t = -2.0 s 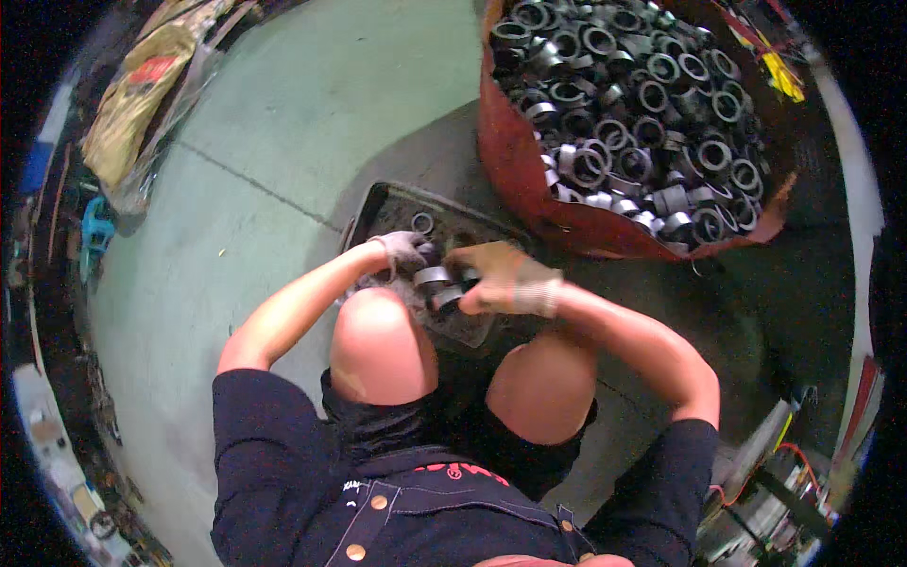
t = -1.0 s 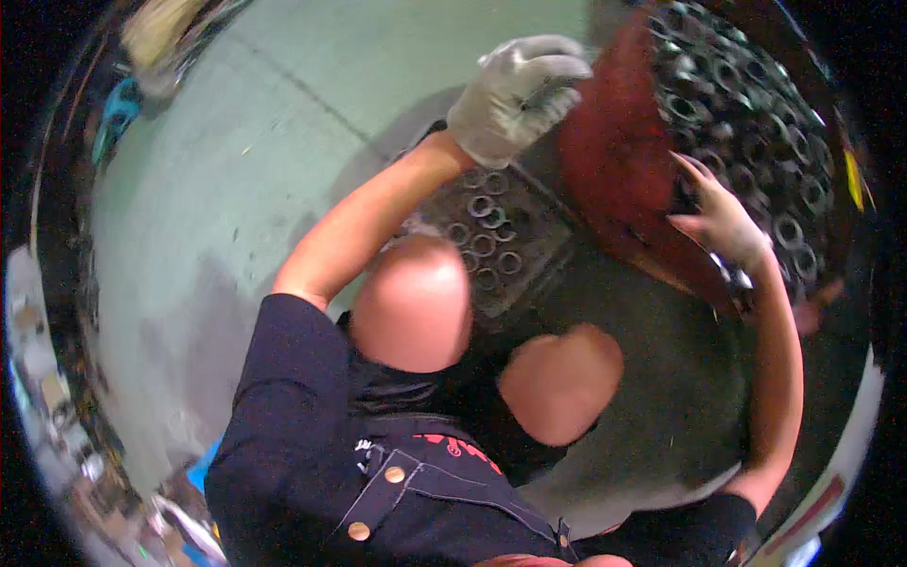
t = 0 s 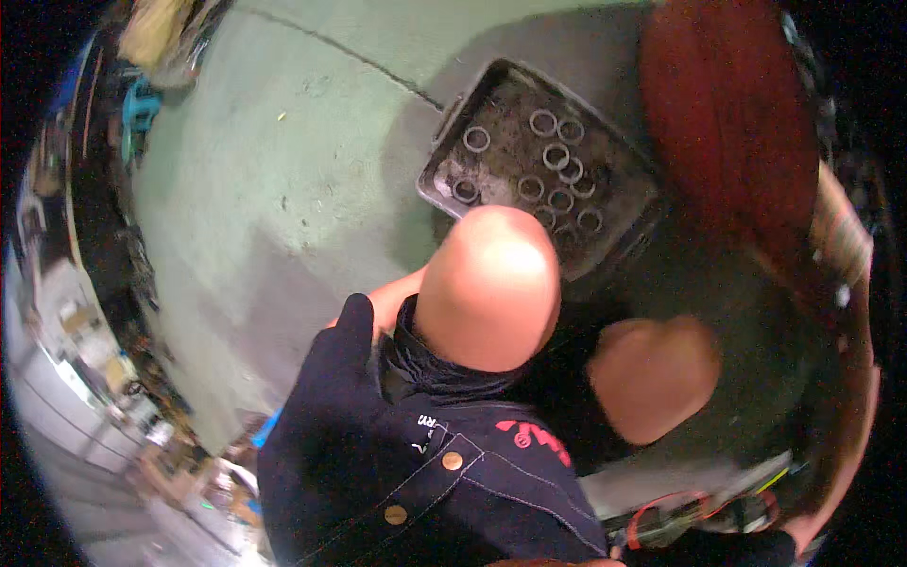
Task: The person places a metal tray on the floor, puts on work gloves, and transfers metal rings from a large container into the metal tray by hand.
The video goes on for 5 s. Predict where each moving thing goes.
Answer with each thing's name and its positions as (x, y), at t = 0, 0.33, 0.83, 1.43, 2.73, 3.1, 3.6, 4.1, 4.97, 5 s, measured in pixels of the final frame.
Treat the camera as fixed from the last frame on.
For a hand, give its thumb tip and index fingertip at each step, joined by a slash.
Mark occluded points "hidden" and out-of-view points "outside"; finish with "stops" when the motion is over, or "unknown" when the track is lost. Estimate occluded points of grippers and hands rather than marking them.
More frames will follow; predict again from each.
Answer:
handful of metal rings: hidden hidden (776, 148) (728, 124) hidden (839, 159) (642, 285) hidden hidden hidden
left hand: (444, 264)/(446, 270) (487, 293)/(451, 257) (409, 303)/(398, 272) (510, 116)/(517, 73) (816, 141)/(809, 121) (826, 152)/(817, 132) (835, 162)/(811, 137) (820, 147)/(806, 130) (824, 177)/(814, 160) (823, 178)/(812, 160)

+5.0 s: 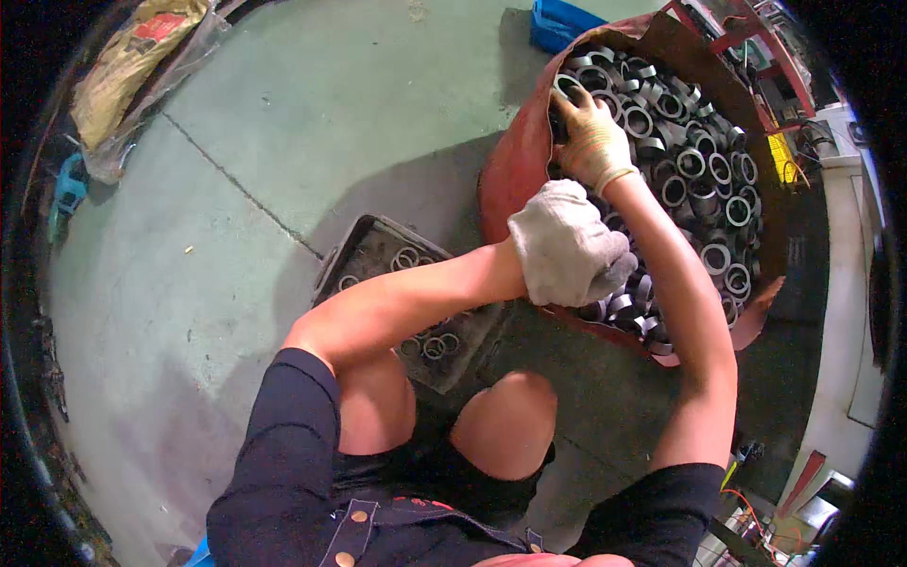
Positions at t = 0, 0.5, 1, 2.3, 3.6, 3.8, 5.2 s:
left hand: (614, 263)/(601, 257) (604, 283)/(600, 265) (584, 262)/(591, 243) (479, 264)/(478, 235) (582, 229)/(560, 206) (582, 222)/(560, 208) (574, 345)/(568, 280)
right hand: (554, 146)/(540, 93) (526, 159)/(529, 111) (533, 156)/(523, 118) (529, 136)/(521, 97) (389, 379)/(381, 342) (392, 359)/(385, 332) (574, 206)/(557, 196)

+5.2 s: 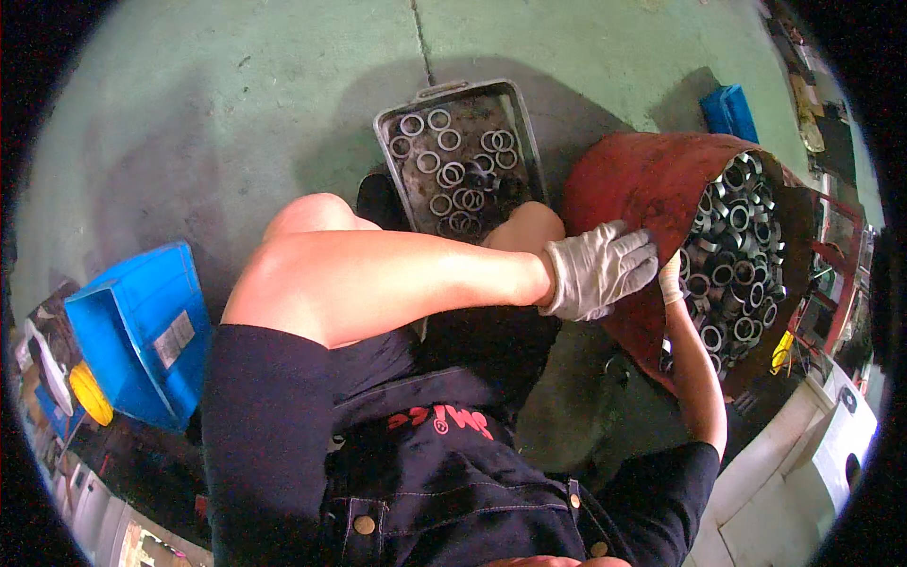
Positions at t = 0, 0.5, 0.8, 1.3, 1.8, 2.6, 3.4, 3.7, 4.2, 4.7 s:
handful of metal rings: hidden hidden hidden (702, 216) (663, 180) hidden hidden hidden hidden hidden
left hand: (614, 298)/(651, 253) (619, 313)/(672, 288) (611, 269)/(647, 266) (631, 272)/(640, 264) (595, 339)/(613, 336) (605, 296)/(659, 285) (607, 295)/(659, 284) (603, 285)/(660, 285) (640, 276)/(667, 293) (641, 278)/(665, 290)
right hand: (666, 220)/(656, 204) (634, 215)/(647, 189) (622, 210)/(635, 187) (684, 231)/(700, 202) (656, 198)/(683, 148) (650, 205)/(677, 163) (632, 220)/(634, 187) (634, 208)/(634, 181) (674, 216)/(648, 206) (665, 215)/(652, 203)

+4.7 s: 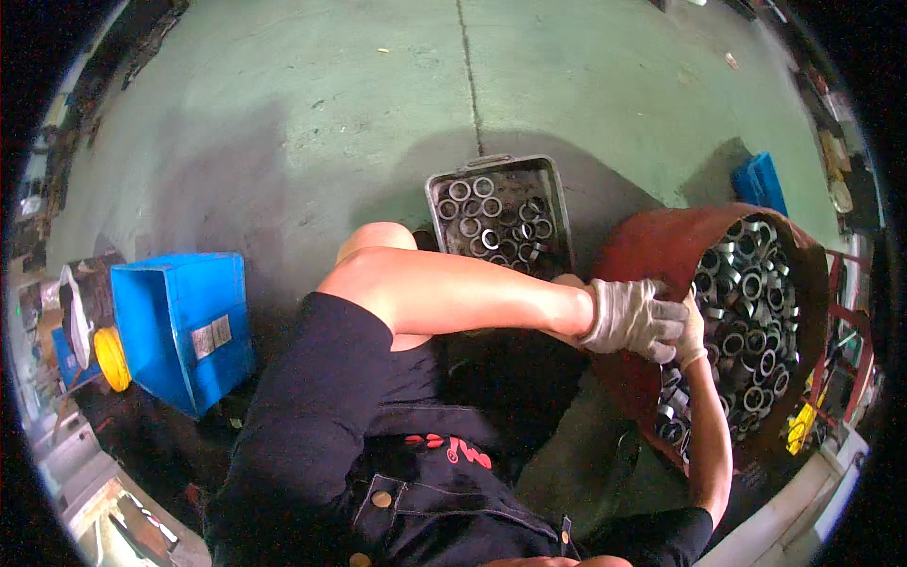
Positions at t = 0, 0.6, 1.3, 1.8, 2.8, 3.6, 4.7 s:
handful of metal rings: hidden (715, 311) (567, 244) hidden hidden hidden hidden
handful of metal rings: hidden hidden hidden hidden hidden (705, 295) (729, 268)
left hand: (646, 345)/(668, 357) (634, 343)/(666, 355) (618, 357)/(661, 350) (600, 356)/(642, 343) (613, 353)/(665, 350) (623, 355)/(663, 350) (633, 342)/(658, 335)
right hand: (683, 289)/(672, 279) (719, 313)/(710, 291) (645, 213)/(653, 185) (621, 218)/(628, 202) (684, 323)/(716, 298) (690, 313)/(709, 290) (733, 281)/(737, 243)

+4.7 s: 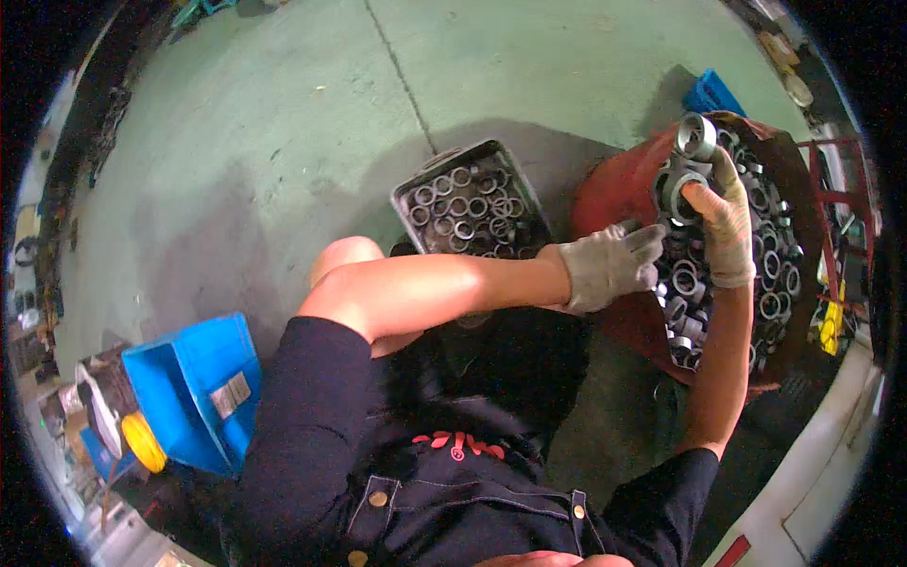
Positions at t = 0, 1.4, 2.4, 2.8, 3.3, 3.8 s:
handful of metal rings: hidden hidden (670, 234) (671, 230) (705, 210) (539, 202)
left hand: (624, 283)/(647, 269) (612, 297)/(647, 275) (615, 297)/(651, 278) (626, 286)/(645, 278) (625, 282)/(648, 272) (649, 293)/(659, 277)
right hand: (693, 183)/(685, 147) (666, 258)/(675, 221) (674, 258)/(676, 224) (672, 243)/(677, 211) (698, 221)/(698, 195) (562, 218)/(542, 168)

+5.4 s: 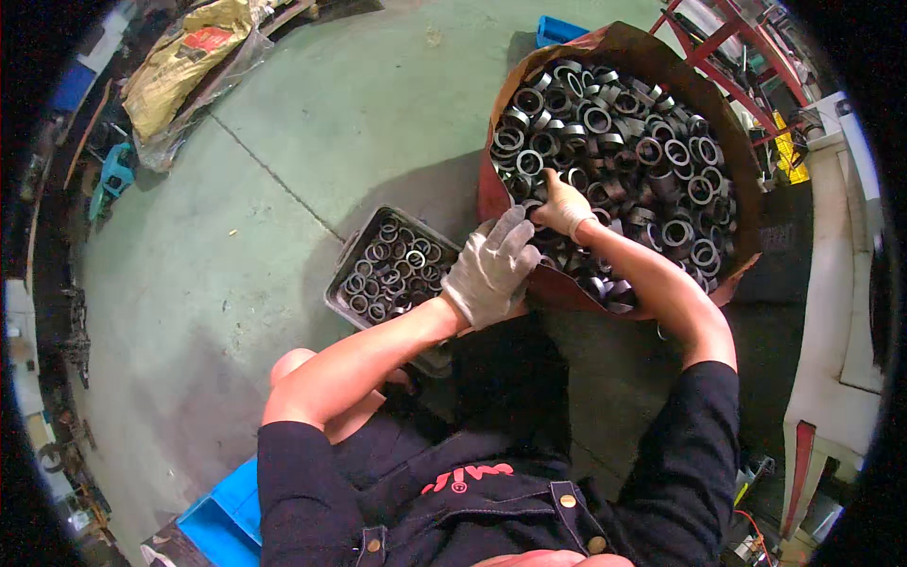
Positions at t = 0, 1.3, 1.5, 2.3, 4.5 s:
handful of metal rings: (539, 198) (411, 224) hidden hidden hidden
handful of metal rings: hidden hidden hidden (561, 251) (595, 166)
left hand: (532, 289)/(535, 255) (531, 293)/(535, 245) (529, 298)/(538, 251) (534, 292)/(541, 251) (532, 272)/(554, 243)
right hand: (534, 213)/(543, 178) (429, 225)/(393, 180) (458, 189)/(432, 144) (581, 271)/(556, 228) (603, 181)/(574, 155)

